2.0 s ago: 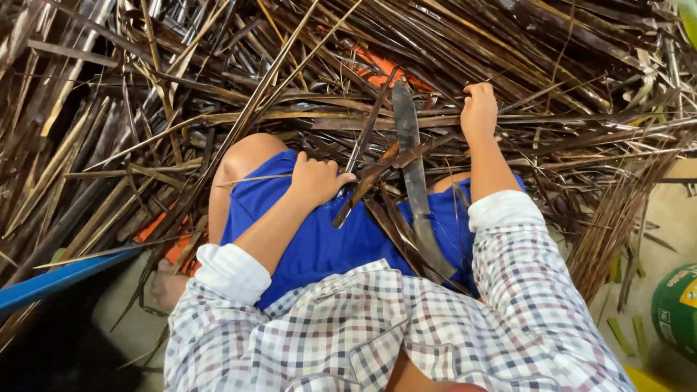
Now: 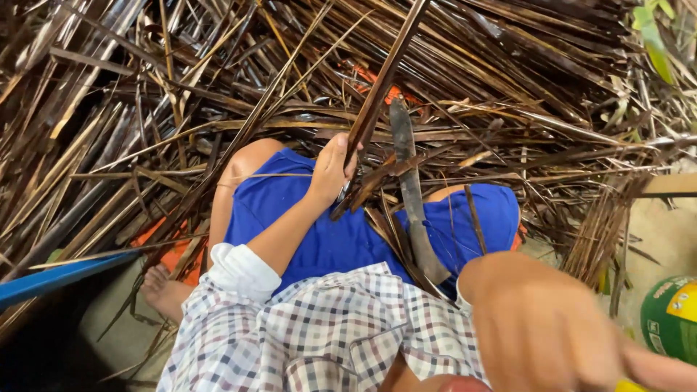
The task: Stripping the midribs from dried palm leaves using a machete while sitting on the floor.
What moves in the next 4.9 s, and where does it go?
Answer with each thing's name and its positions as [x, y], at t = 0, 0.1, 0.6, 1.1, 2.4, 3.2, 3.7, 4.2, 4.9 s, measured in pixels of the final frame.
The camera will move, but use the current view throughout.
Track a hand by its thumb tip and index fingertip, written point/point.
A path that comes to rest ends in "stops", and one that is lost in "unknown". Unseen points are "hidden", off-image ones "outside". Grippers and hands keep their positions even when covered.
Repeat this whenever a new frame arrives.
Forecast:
dark-bladed machete: [411, 191] [411, 191] [411, 191] [417, 194] [447, 185] [370, 163] [383, 160] [379, 162] [389, 156]
dried brown palm leaf with thin midrib: [386, 74] [389, 70] [362, 91] [373, 115] [297, 94] [434, 86] [514, 129] [513, 138] [449, 102]
left hand: [337, 136]/[361, 148] [346, 137]/[362, 150] [340, 131]/[354, 130] [371, 149]/[380, 157] [308, 122]/[312, 128] [344, 138]/[348, 138] [386, 159]/[394, 153] [393, 171]/[397, 179] [387, 190]/[393, 169]

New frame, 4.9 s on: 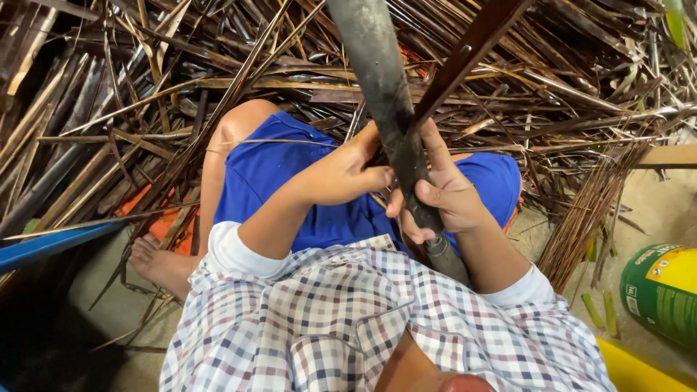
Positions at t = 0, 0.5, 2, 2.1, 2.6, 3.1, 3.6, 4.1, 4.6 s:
dark-bladed machete: [395, 122] [375, 125] [510, 80] [527, 73] [598, 89] [637, 107] [501, 101] [399, 106] [404, 99]
dried brown palm leaf with thin midrib: [463, 60] [438, 58] [470, 84] [478, 83] [393, 94] [392, 66] [389, 16] [559, 49] [553, 76]
left hand: [389, 159]/[396, 136] [387, 140]/[384, 139] [318, 163]/[321, 163] [302, 158]/[306, 159] [147, 119]/[151, 109] unknown
right hand: [419, 191]/[426, 120] [399, 184]/[408, 112] [503, 100]/[536, 53] [517, 96]/[553, 51] [586, 99]/[620, 70] [623, 115]/[662, 90] [495, 151]/[519, 88] [421, 168]/[435, 97] [427, 167]/[427, 98]

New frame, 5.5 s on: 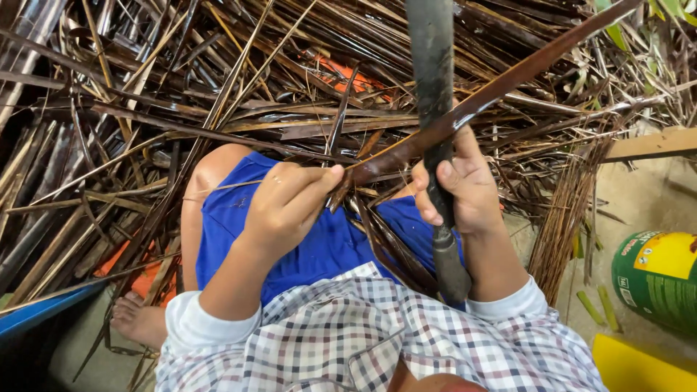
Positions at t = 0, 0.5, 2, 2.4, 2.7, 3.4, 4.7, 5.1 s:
dark-bladed machete: [436, 114] [492, 101] [587, 118] [453, 121] [336, 156] [362, 148] [448, 134] [463, 133]
dried brown palm leaf with thin midrib: [490, 96] [460, 117] hidden [272, 151] [456, 82] [448, 123] [387, 166] [393, 165]
left hand: [328, 179]/[338, 175] [240, 181]/[258, 177] [16, 275]/[6, 264] [272, 168]/[280, 148] [342, 184]/[347, 170] [340, 189]/[350, 187] [274, 206]/[281, 203] [246, 201]/[254, 202]
right hand: [444, 165]/[453, 109] [487, 140]/[507, 93] [581, 134]/[610, 98] [445, 191]/[495, 122] [372, 217]/[377, 148] [391, 215]/[393, 151] [453, 201]/[477, 131] [463, 200]/[495, 128]

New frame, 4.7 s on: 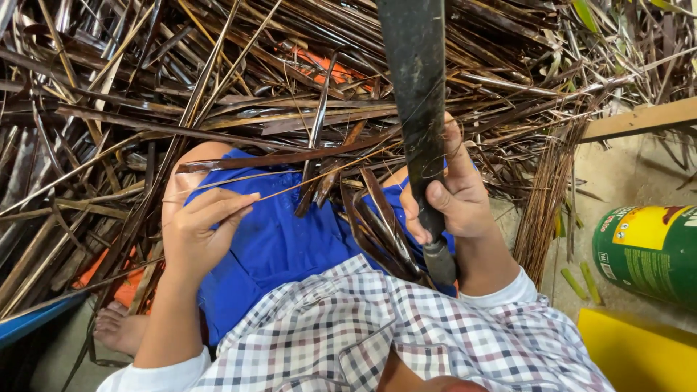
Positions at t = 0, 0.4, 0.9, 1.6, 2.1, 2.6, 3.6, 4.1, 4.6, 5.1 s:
dark-bladed machete: [421, 120] [436, 118] [464, 111] [481, 112] [494, 111] [498, 104] [438, 115] [463, 114] [472, 110] [462, 112]
dried brown palm leaf with thin midrib: [365, 157] [371, 155] [366, 159] [362, 164] [352, 166] [361, 167] [352, 163] [331, 166] [314, 168] [313, 169]
left hand: [252, 204]/[258, 201] [222, 200]/[230, 202] [224, 208]/[226, 207] [200, 217]/[203, 213] [176, 223]/[180, 221] [166, 224]/[174, 222] [151, 199]/[153, 197] [122, 203]/[120, 200] [95, 216]/[89, 210] [100, 212]/[93, 207]
right hand: [431, 187]/[450, 115] [440, 186]/[467, 111] [459, 185]/[492, 113] [473, 184]/[511, 119] [483, 179]/[528, 114] [481, 174]/[534, 104] [447, 193]/[459, 120] [461, 187]/[480, 121] [467, 184]/[491, 118] [459, 187]/[469, 120]

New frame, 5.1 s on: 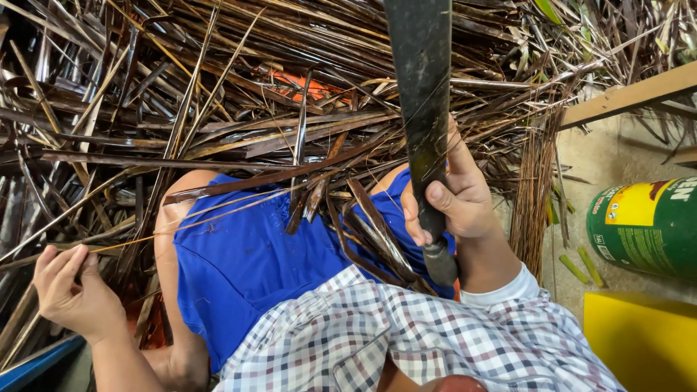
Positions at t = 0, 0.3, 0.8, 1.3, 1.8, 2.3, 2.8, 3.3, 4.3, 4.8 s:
dark-bladed machete: [425, 118] [416, 118] [409, 120] [428, 114] [403, 102] [400, 101] [431, 109] [340, 156] [365, 147] [329, 164]
dried brown palm leaf with thin midrib: [300, 185] [294, 181] [293, 182] [281, 188] [243, 195] [237, 197] [232, 200] [273, 178] [321, 165] [307, 183]
left hand: [91, 251]/[83, 247] [90, 246]/[82, 245] [89, 243]/[84, 244] [65, 258]/[54, 260] [37, 273]/[29, 272] [41, 285]/[35, 281] [75, 263]/[54, 261] [321, 173]/[310, 166] [314, 174]/[320, 168] [306, 186]/[311, 185]
right hand: [431, 190]/[433, 124] [427, 190]/[447, 116] [422, 189]/[437, 114] [435, 181]/[452, 108] [421, 180]/[431, 109] [406, 164]/[422, 101] [420, 145]/[438, 97] [358, 191]/[349, 166] [379, 182]/[377, 130] [361, 207]/[340, 184]

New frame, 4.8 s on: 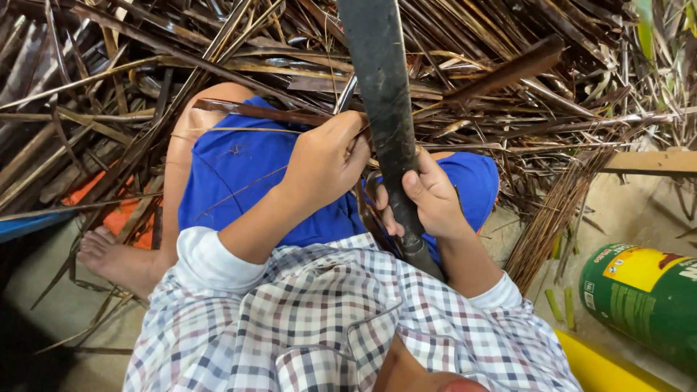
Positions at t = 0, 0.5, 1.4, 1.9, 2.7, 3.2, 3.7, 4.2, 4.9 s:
dark-bladed machete: [391, 120] [409, 117] [381, 126] [449, 112] [362, 129] [369, 129] [452, 113] [477, 118] [357, 133]
dried brown palm leaf with thin midrib: [365, 131] [376, 133] [346, 147] [371, 143] [335, 152] [340, 148] [369, 145] [364, 143] [325, 160]
left hand: [362, 134]/[367, 135] [380, 138]/[383, 132] [372, 137]/[383, 133] [361, 141]/[363, 148] [351, 135]/[364, 127] [354, 143]/[363, 141] [361, 146]/[362, 145] [355, 146]/[359, 146] [342, 152]/[355, 149]
right hand: [408, 175]/[393, 145] [420, 174]/[434, 120] [403, 187]/[412, 130] [452, 150]/[473, 95] [389, 193]/[398, 130] [392, 186]/[400, 129] [456, 149]/[479, 96] [466, 183]/[504, 115] [385, 195]/[390, 135]

